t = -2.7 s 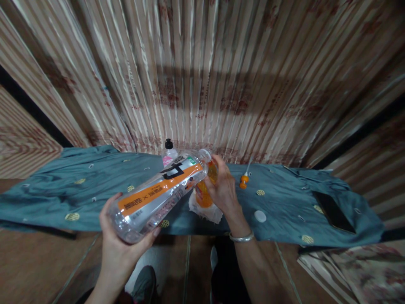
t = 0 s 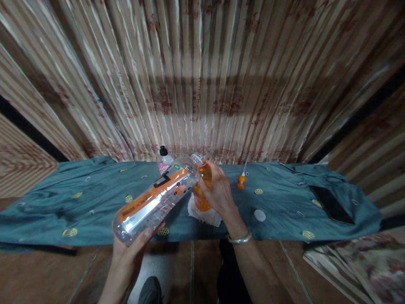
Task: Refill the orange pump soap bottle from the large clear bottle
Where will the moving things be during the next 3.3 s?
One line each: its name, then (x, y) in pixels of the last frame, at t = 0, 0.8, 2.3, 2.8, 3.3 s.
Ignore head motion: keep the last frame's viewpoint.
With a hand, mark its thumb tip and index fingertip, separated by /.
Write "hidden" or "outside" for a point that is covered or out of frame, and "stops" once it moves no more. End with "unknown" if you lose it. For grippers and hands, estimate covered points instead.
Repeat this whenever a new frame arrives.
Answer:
left hand: (154, 222)/(139, 201) (145, 222)/(135, 201) (152, 221)/(137, 199) unknown

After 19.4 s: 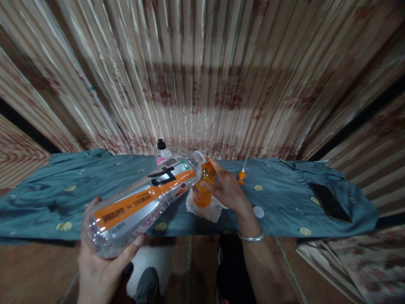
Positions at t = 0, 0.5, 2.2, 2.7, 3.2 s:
left hand: (138, 233)/(95, 200) (142, 235)/(100, 200) (141, 225)/(102, 195) (142, 228)/(102, 196) unknown

